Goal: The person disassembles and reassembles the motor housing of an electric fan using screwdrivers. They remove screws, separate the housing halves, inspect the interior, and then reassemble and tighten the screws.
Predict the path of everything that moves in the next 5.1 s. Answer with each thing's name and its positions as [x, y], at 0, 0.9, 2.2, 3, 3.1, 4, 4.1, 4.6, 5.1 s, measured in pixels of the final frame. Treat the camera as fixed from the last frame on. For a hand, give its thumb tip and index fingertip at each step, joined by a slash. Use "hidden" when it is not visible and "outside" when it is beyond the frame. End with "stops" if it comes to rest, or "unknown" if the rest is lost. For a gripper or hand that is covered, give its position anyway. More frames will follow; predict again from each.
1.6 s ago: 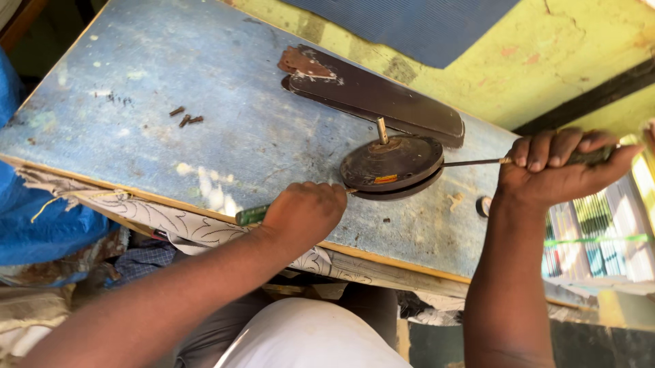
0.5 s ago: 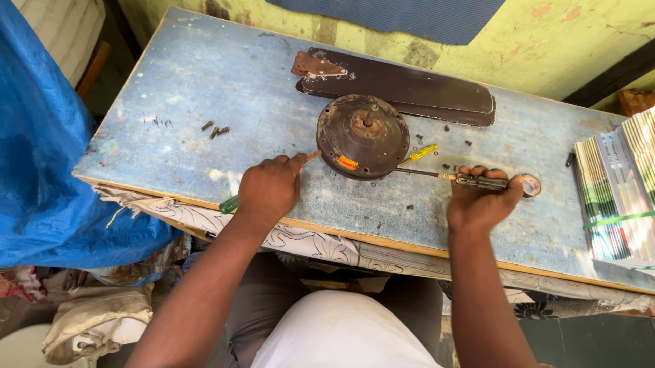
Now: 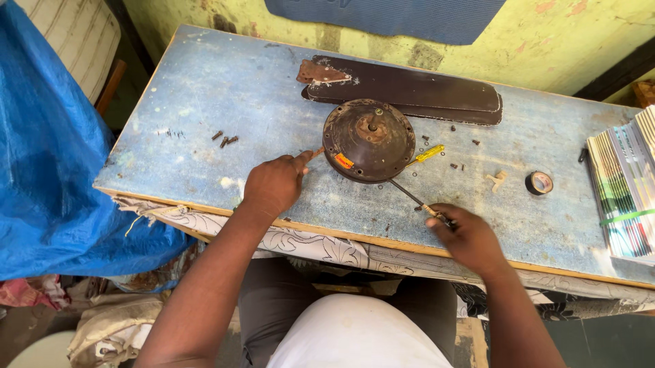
green-handled screwdriver: [281, 176] hidden [275, 158] stops
long screwdriver with dark olive handle: [425, 206] [441, 190] [439, 185] [435, 191] [435, 192] [436, 195] [428, 205] [433, 204] [438, 191]
left hand: [302, 170]/[308, 151] [386, 125]/[381, 120] [379, 124]/[380, 121] [394, 131]/[385, 138] [393, 133]/[387, 136] [385, 128]/[365, 112] [386, 125]/[376, 113] [386, 132]/[388, 128] [383, 123]/[385, 128]
right hand: [431, 222]/[432, 210] [441, 198]/[445, 186] [442, 197]/[442, 189] [438, 201]/[440, 191] [440, 200]/[440, 190] [439, 207]/[440, 200] [430, 213]/[432, 204] [438, 211]/[440, 200] [443, 196]/[445, 195]

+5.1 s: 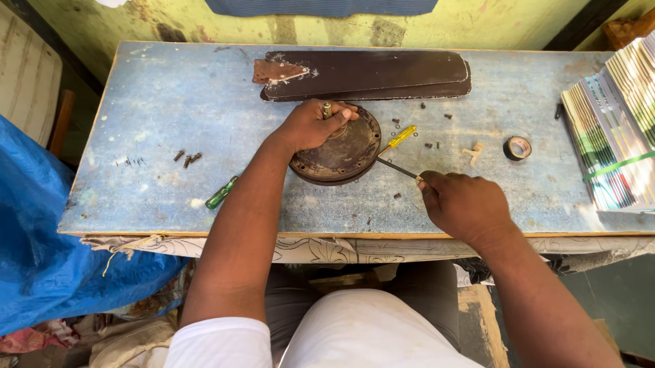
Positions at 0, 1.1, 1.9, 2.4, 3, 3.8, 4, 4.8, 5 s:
round brown fan motor housing: [335, 144] [337, 148] [331, 153] [336, 157] [322, 156] [323, 154] [318, 151] [299, 142] [296, 138]
long screwdriver with dark olive handle: [420, 179] [416, 190] [398, 218] [417, 199] [409, 178] [454, 189] [447, 182] [454, 173] [454, 173]
left hand: [350, 114]/[355, 118] [357, 131]/[355, 130] [343, 127]/[342, 118] [344, 136]/[350, 129] [328, 132]/[340, 127] [324, 134]/[329, 128] [311, 131]/[316, 123] [270, 125]/[275, 116] [267, 125]/[274, 113]
right hand: [425, 184]/[428, 181] [418, 203]/[419, 191] [401, 228]/[402, 211] [419, 206]/[421, 194] [420, 188]/[432, 188] [456, 197]/[462, 192] [451, 188]/[458, 186] [313, 193]/[339, 117] [312, 197]/[335, 103]

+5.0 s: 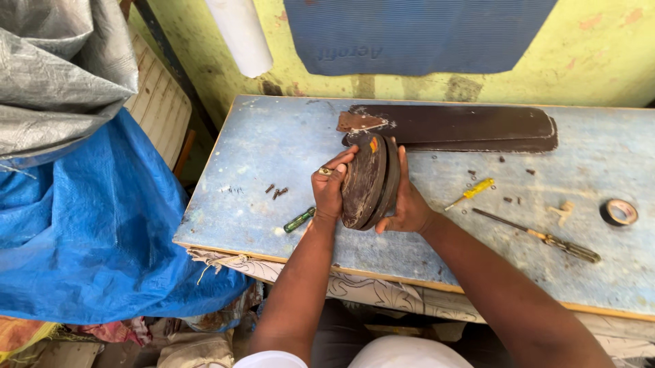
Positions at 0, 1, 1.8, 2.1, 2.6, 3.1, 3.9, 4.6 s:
round brown fan motor housing: [368, 181] [368, 174] [368, 178] [368, 177] [380, 176] [408, 194] [402, 198] [402, 202]
left hand: [344, 167]/[351, 157] [341, 165]/[354, 152] [342, 167]/[356, 150] [341, 167]/[355, 149] [355, 165]/[367, 150] [419, 184]/[421, 175] [417, 184]/[406, 179] [419, 193]/[409, 172]
right hand: [378, 238]/[409, 153] [404, 192]/[402, 129] [384, 226]/[394, 134] [383, 225]/[393, 135] [415, 191]/[405, 137] [536, 161]/[494, 161] [486, 137]/[459, 173] [438, 232]/[427, 192]

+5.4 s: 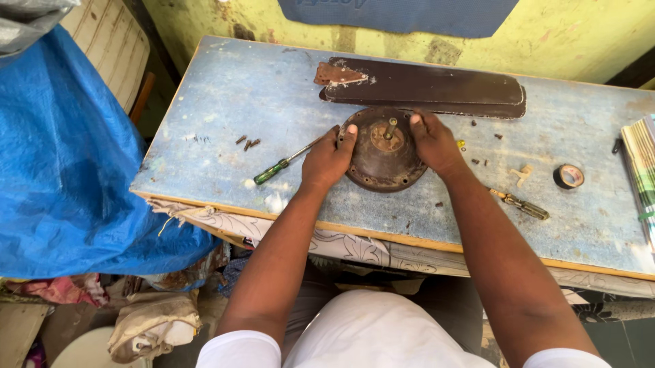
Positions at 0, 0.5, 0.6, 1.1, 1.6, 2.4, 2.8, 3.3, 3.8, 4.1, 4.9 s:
long screwdriver with dark olive handle: [497, 193] [497, 193] [497, 193] [497, 193] [497, 186] [521, 82] [504, 99] [526, 82] [458, 119] [477, 115] [499, 125]
left hand: [355, 127]/[336, 128] [352, 127]/[348, 141] [349, 127]/[348, 140] [345, 128]/[347, 134] [345, 132]/[346, 133] [344, 137]/[345, 126] [345, 138]/[344, 126] [346, 136]/[345, 123] [350, 138]/[346, 125] [349, 143]/[341, 120] [353, 144]/[347, 131]
right hand: [410, 117]/[415, 112] [410, 115]/[411, 126] [410, 115]/[411, 123] [416, 121]/[414, 118] [493, 190]/[503, 171] outside/[590, 59] [602, 49]/[559, 88] [629, 17]/[563, 75] [528, 70]/[500, 111] [517, 64]/[477, 112] [540, 113]/[500, 144]

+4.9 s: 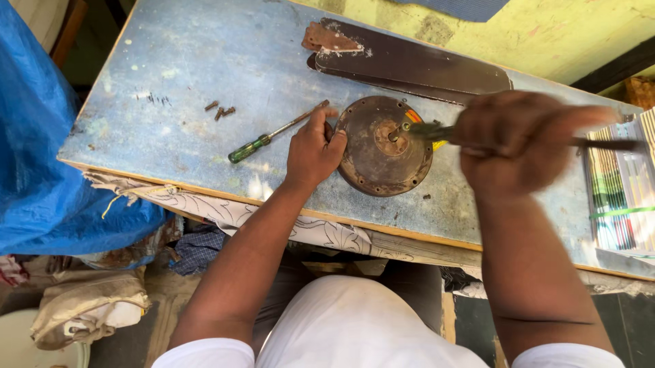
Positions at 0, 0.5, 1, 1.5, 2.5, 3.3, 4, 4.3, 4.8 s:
long screwdriver with dark olive handle: [507, 138] [478, 128] [446, 126] [498, 93] [419, 131] [444, 149] [481, 178] [475, 182] [475, 181]
left hand: [340, 133]/[334, 118] [348, 141]/[339, 97] [343, 133]/[341, 105] [337, 128]/[335, 121] [342, 130]/[342, 116] [338, 137]/[336, 124] [344, 136]/[351, 108] [344, 130]/[340, 110] [342, 126]/[331, 105]
right hand: [562, 134]/[508, 158] [564, 121]/[503, 149] [509, 83]/[465, 125] [507, 80]/[470, 114] [511, 77]/[470, 115] [477, 150]/[443, 175] [446, 179]/[461, 181] [434, 182]/[453, 166] [405, 210]/[435, 166]

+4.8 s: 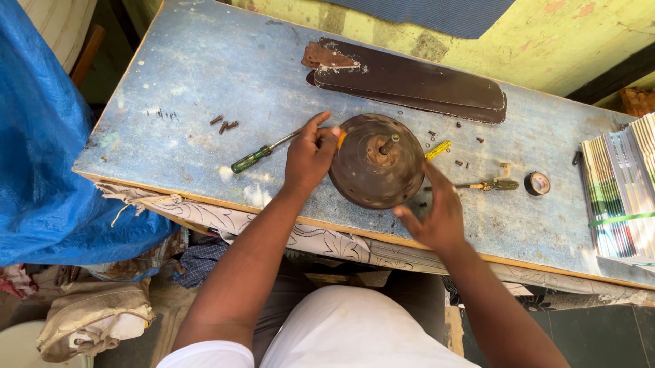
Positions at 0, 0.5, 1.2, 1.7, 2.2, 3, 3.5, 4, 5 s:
left hand: [336, 134]/[327, 116] [371, 216]/[316, 134] [375, 215]/[316, 135] [376, 220]/[321, 138] [375, 219]/[320, 137] [372, 217]/[333, 143] [346, 194]/[335, 142] [353, 176]/[333, 140] [385, 178]/[353, 141]
right hand: [400, 213]/[428, 170] [417, 172]/[427, 123] [409, 184]/[425, 165] [395, 205]/[406, 179] [398, 163]/[391, 108] [435, 149]/[413, 119] [402, 187]/[408, 146] [436, 149]/[416, 134] [445, 145]/[419, 149]

